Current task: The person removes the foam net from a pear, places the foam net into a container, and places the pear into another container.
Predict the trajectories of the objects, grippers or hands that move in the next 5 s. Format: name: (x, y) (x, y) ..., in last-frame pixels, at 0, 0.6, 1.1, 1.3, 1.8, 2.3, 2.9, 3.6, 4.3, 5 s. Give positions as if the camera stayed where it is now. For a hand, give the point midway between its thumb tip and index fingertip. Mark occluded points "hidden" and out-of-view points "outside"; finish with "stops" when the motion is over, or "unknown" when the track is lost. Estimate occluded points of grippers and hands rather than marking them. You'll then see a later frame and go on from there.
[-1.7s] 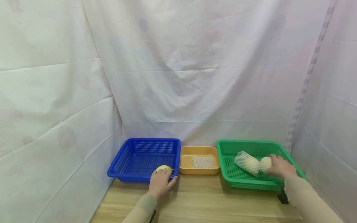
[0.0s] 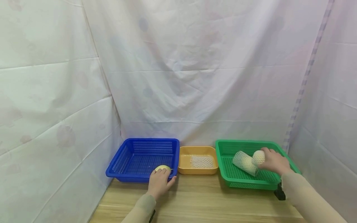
yellow pear: (259, 158) (255, 156) (250, 155) (247, 155) (241, 155) (238, 156) (232, 158) (225, 159) (219, 161) (211, 166)
white foam net: (259, 159) (255, 157) (249, 156) (247, 155) (240, 156) (237, 157) (232, 158) (225, 160) (219, 162) (210, 168)
right hand: (262, 160) (257, 159) (251, 157) (248, 157) (242, 157) (238, 157) (232, 159) (225, 160) (219, 162) (210, 168)

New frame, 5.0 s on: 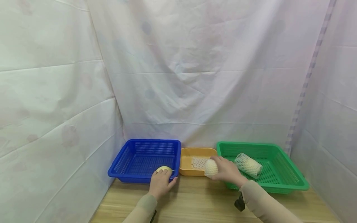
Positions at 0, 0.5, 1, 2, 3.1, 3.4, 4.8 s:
yellow pear: (212, 167) (206, 173) (200, 183) (199, 192) stops
white foam net: (211, 168) (206, 173) (200, 184) (199, 193) stops
left hand: (173, 179) (174, 179) (173, 179) (174, 178) (174, 177) (175, 176) (193, 191)
right hand: (211, 169) (206, 174) (199, 186) (198, 194) (198, 193) (199, 194) (201, 194)

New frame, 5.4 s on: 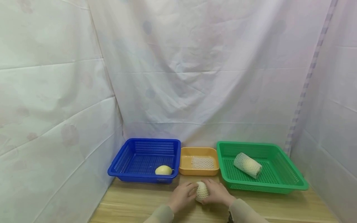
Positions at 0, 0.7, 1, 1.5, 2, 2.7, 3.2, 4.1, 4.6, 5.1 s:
left hand: (198, 192) (201, 193) (203, 193) (203, 192) (204, 193) (205, 195) (203, 195) (201, 195) stops

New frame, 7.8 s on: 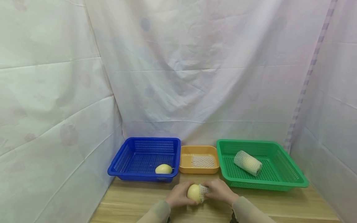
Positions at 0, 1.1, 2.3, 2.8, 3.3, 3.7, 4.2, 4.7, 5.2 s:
white foam net: (204, 192) (208, 192) (209, 188) (207, 180) (203, 169) (196, 160) (195, 161) (196, 162) (196, 156)
right hand: (203, 194) (208, 193) (212, 188) (211, 180) (207, 170) (201, 161) (199, 162) (199, 165) (202, 159)

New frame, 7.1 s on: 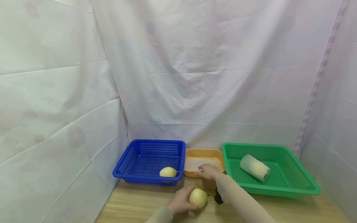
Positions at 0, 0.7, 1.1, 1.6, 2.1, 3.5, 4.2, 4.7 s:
right hand: (197, 172) (211, 167) (221, 171) (230, 179) (231, 184) stops

